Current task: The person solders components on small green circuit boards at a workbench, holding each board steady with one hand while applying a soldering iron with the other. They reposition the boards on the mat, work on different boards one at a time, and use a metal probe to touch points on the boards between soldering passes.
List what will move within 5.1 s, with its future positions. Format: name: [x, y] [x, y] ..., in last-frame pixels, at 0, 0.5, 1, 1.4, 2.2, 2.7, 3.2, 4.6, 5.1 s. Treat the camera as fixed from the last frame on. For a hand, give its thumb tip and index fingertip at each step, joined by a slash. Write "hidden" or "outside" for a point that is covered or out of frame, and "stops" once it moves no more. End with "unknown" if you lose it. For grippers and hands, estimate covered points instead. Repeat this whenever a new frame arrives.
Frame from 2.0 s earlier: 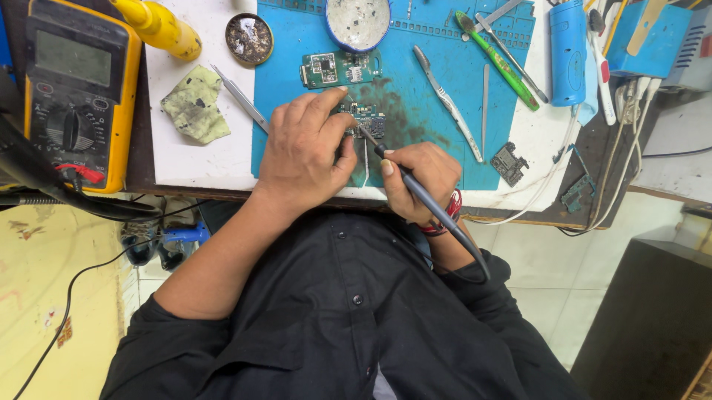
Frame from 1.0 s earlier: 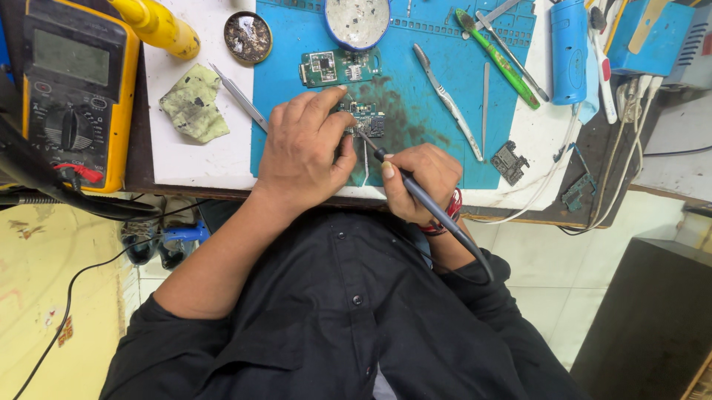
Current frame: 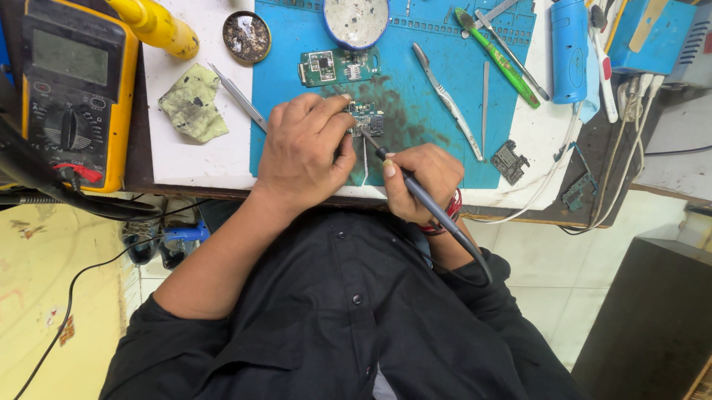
grey soldering iron: [411, 182] [412, 182] [414, 182] [414, 183] [411, 180] [410, 182] [422, 163] [413, 180] [411, 179]
small green circuit board with white wire: [363, 120] [362, 123] [362, 123] [362, 123] [362, 123] [362, 123] [354, 131] [360, 130] [360, 129]
left hand: [347, 140]/[350, 120] [359, 152]/[349, 123] [355, 152]/[350, 121] [356, 152]/[351, 121] [356, 152]/[349, 121] [355, 152]/[349, 123] [351, 158]/[352, 108] [364, 158]/[356, 101] [364, 158]/[356, 101]
right hand: [388, 158]/[394, 159] [391, 155]/[397, 158] [392, 157]/[397, 160] [393, 157]/[399, 161] [390, 156]/[395, 155] [391, 156]/[397, 157] [396, 146]/[418, 134] [386, 154]/[394, 151] [386, 153]/[395, 151]

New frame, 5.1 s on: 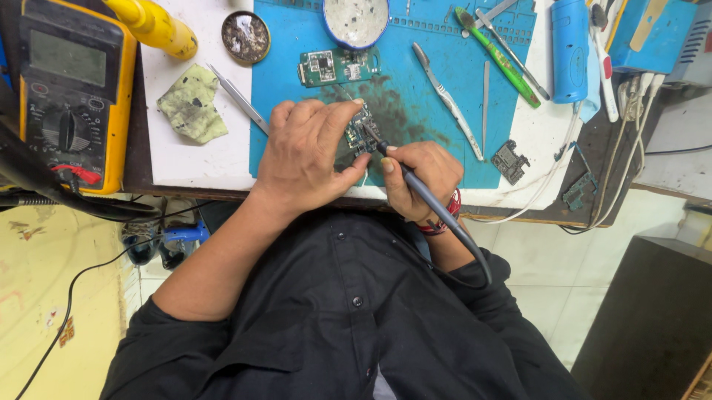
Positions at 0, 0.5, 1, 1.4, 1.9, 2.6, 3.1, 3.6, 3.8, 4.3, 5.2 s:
grey soldering iron: [412, 179] [412, 179] [412, 179] [427, 177] [422, 175] stops
right hand: [386, 153]/[395, 151] [386, 154]/[394, 151] [388, 153]/[395, 151] [404, 150]/[408, 152] [396, 142]/[400, 148] stops

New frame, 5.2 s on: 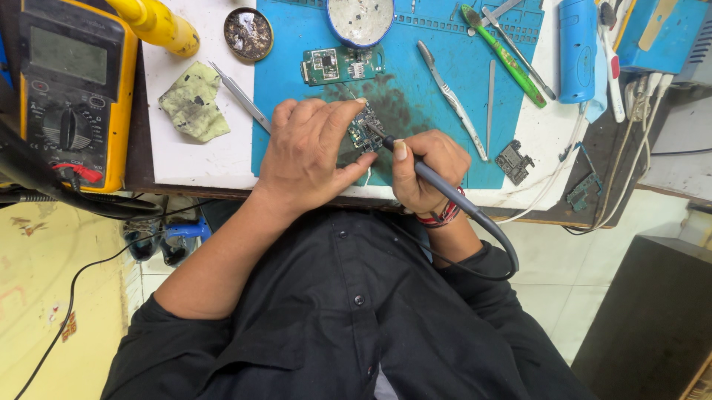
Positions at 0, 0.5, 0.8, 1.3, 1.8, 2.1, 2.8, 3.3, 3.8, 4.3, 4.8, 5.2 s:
grey soldering iron: [426, 172] [426, 172] [425, 173] [426, 173] [428, 172] [428, 171] [426, 172] [435, 160] [426, 177] stops
right hand: [400, 139]/[405, 148] [400, 139]/[406, 150] [401, 139]/[406, 149] [402, 139]/[408, 149] [404, 137]/[410, 147] [403, 137]/[409, 148] [402, 138]/[408, 148] [408, 139]/[428, 130] [404, 152]/[410, 150] stops

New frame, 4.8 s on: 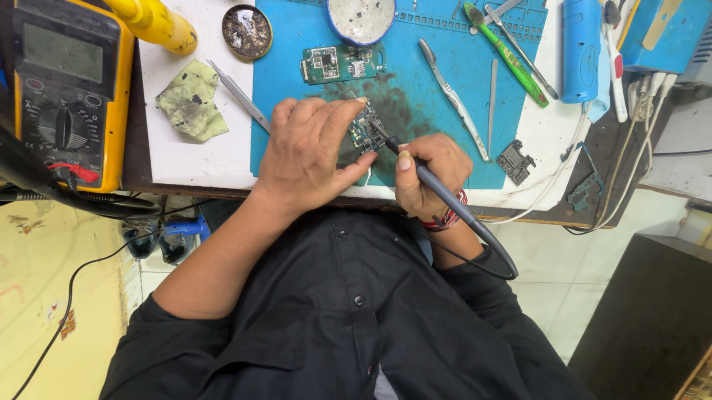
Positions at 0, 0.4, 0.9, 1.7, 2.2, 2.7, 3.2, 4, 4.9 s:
grey soldering iron: [425, 176] [425, 175] [425, 175] [437, 163] [439, 157] [435, 155] [431, 156] [427, 157] [424, 158]
metal tweezers: [239, 96] [239, 96] [239, 96] [239, 96] [269, 100] [254, 110] [280, 129] [297, 45] [309, 49]
stained yellow-green cloth: [191, 101] [191, 101] [191, 101] [191, 101] [195, 78] [208, 104] [224, 133] stops
left hand: [370, 156]/[359, 101] [371, 156]/[360, 100] [371, 157]/[359, 101] [353, 141]/[349, 98] [251, 99]/[265, 76] [282, 101]/[275, 82] [299, 126]/[298, 102] [338, 14]/[334, 1] [341, 19]/[341, 12]
right hand: [403, 150]/[409, 150] [403, 150]/[409, 151] [403, 149]/[408, 151] [416, 138]/[418, 137] [418, 125]/[419, 124] [413, 126]/[415, 121] [411, 133]/[415, 126] [409, 135]/[413, 129] [407, 137]/[412, 130]

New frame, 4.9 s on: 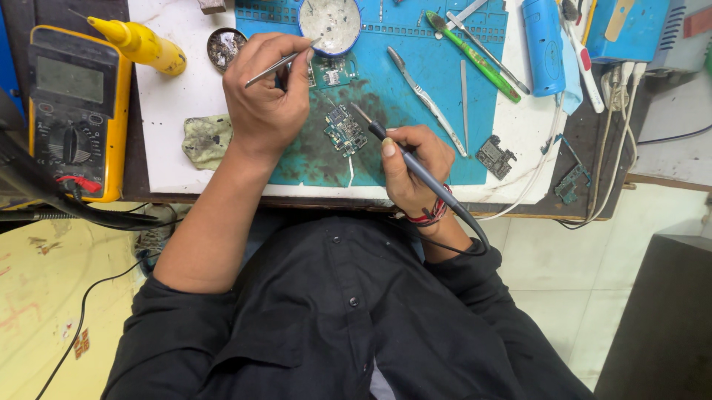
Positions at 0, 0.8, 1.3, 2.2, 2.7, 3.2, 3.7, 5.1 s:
metal tweezers: [284, 61] [282, 128] [296, 134] stops
left hand: [314, 34]/[313, 28] [315, 119]/[304, 116] [329, 129]/[314, 126] stops
right hand: [388, 140]/[392, 133] [390, 140]/[395, 136] [390, 140]/[396, 150] stops

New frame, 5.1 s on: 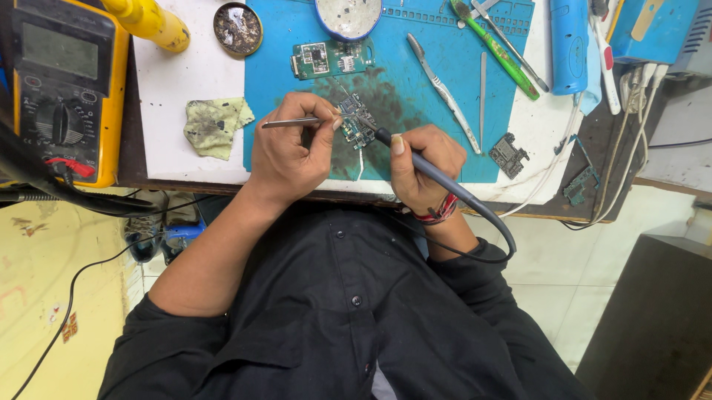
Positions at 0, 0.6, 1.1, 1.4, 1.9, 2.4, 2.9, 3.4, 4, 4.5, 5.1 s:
grey soldering iron: [419, 162] [419, 161] [421, 145] [428, 159] [424, 160] stops
right hand: [396, 134]/[402, 144] [396, 134]/[403, 143] [394, 136]/[417, 123] [401, 141]/[409, 135] [396, 136]/[404, 138] stops

